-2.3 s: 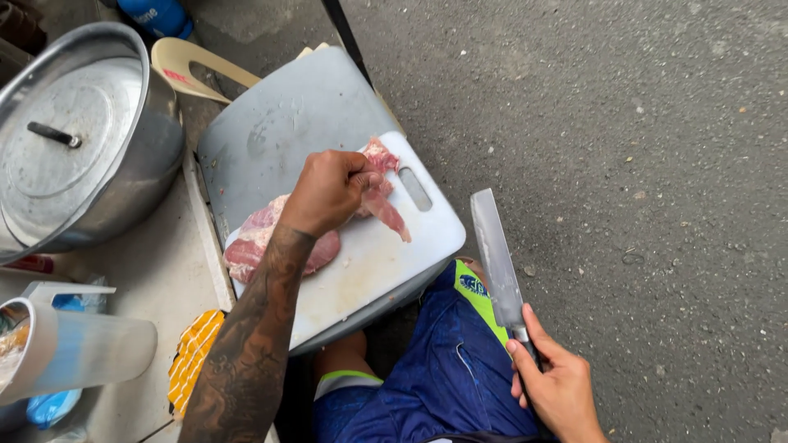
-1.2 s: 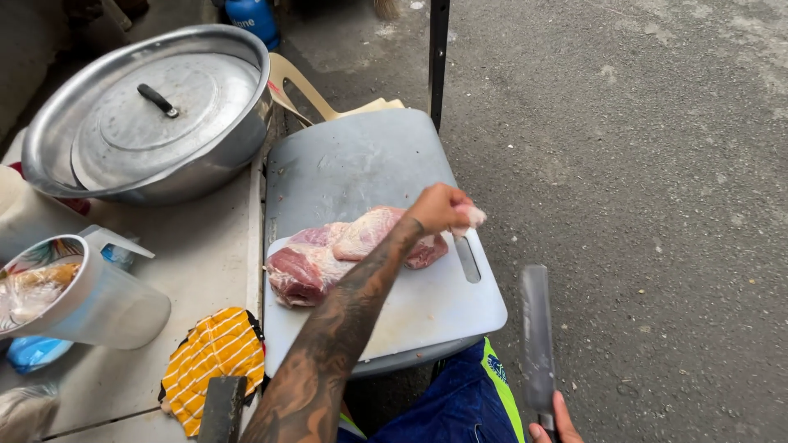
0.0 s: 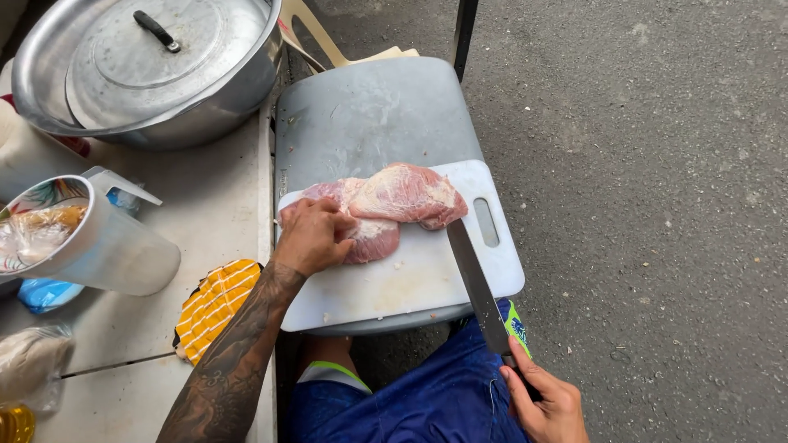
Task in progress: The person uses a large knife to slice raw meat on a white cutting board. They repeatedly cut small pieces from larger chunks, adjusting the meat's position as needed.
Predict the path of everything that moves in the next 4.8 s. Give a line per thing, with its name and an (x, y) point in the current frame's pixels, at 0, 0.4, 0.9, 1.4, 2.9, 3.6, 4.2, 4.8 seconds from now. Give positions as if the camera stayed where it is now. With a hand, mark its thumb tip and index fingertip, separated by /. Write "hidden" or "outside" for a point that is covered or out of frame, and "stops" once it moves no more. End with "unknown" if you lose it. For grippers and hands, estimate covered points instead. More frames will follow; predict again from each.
large knife with black handle: (478, 289) (512, 293) (560, 303) (550, 298) (534, 299) (552, 264) (380, 133) (579, 226)
pale fatty slab of raw meat: (408, 197) (422, 198) (436, 200) (458, 254) (450, 268) (450, 218) (442, 249) (439, 230)
left hand: (351, 243)/(354, 234) (423, 199)/(429, 174) (447, 172)/(459, 170) (440, 244)/(460, 202) (460, 254)/(480, 248) (435, 189)/(428, 196) (423, 233)/(432, 230) (416, 229)/(414, 222)
right hand: (506, 375)/(512, 343) (528, 374)/(540, 344) (557, 385)/(577, 358) (549, 385)/(565, 356) (524, 375)/(539, 347) (540, 345)/(559, 315) (442, 191)/(430, 174) (564, 291)/(587, 263)

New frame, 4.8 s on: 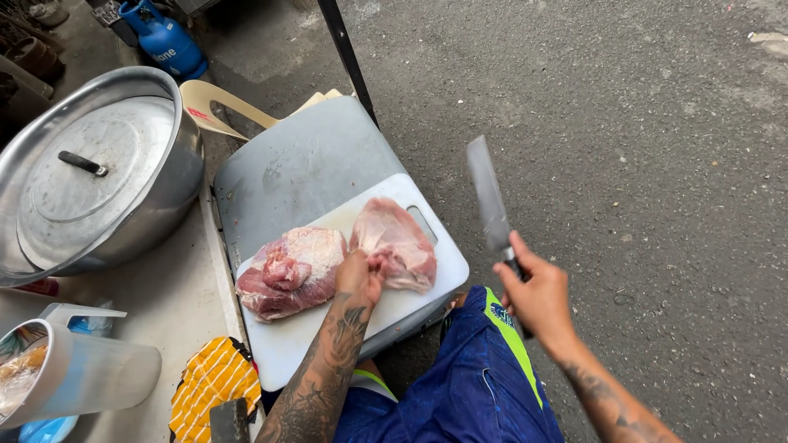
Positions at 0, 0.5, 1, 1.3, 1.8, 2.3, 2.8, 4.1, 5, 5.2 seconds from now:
large knife with black handle: (490, 201) (435, 261) (373, 231) (355, 239) (355, 245) (388, 185) (433, 198) (383, 258) (441, 257) (444, 263)
pale fatty slab of raw meat: (394, 244) (389, 260) (394, 259) (395, 262) (386, 254) (397, 258) (402, 246) (396, 244) stops
left hand: (365, 251)/(364, 245) (367, 259)/(357, 259) (365, 270)/(363, 265) (356, 259)/(357, 260) (346, 248)/(348, 248) (355, 285)/(358, 282) (374, 242)/(370, 240) (343, 238)/(352, 235) (380, 262)/(376, 233) (386, 254)/(380, 253)
right hand: (498, 263)/(511, 230) (455, 340)/(462, 302) (403, 287)/(402, 251) (395, 297)/(387, 268) (405, 298)/(394, 266) (449, 256)/(438, 221) (457, 267)/(461, 234) (430, 301)/(414, 270) (490, 337)/(484, 296) (478, 345)/(480, 304)

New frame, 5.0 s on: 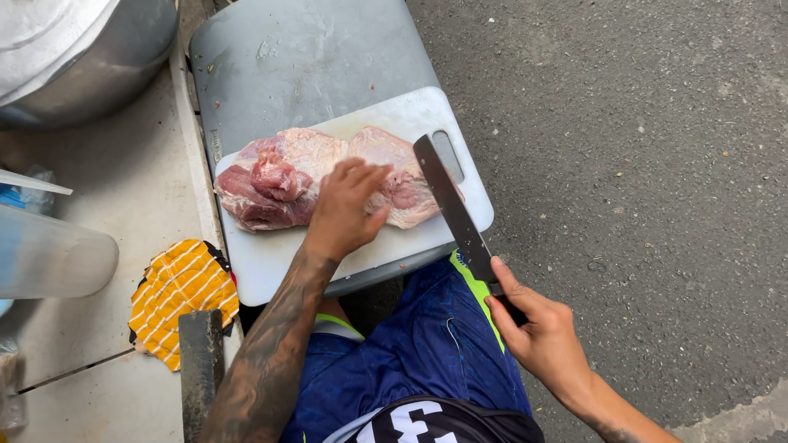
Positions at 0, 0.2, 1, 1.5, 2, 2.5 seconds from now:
large knife with black handle: (454, 212) (456, 218) (495, 194) (524, 220) (511, 227) (527, 215)
pale fatty slab of raw meat: (400, 178) (400, 180) (417, 205) (430, 205) (426, 208) (439, 177)
left hand: (380, 201)/(382, 166) (387, 192)/(380, 189) (381, 202)/(388, 182) (437, 181)/(441, 152) (444, 193)/(465, 155) (419, 169)/(423, 126)
right hand: (488, 306)/(493, 264) (473, 311)/(485, 270) (483, 285)/(504, 248) (505, 302)/(527, 269) (499, 310)/(517, 276) (508, 302)/(532, 268)

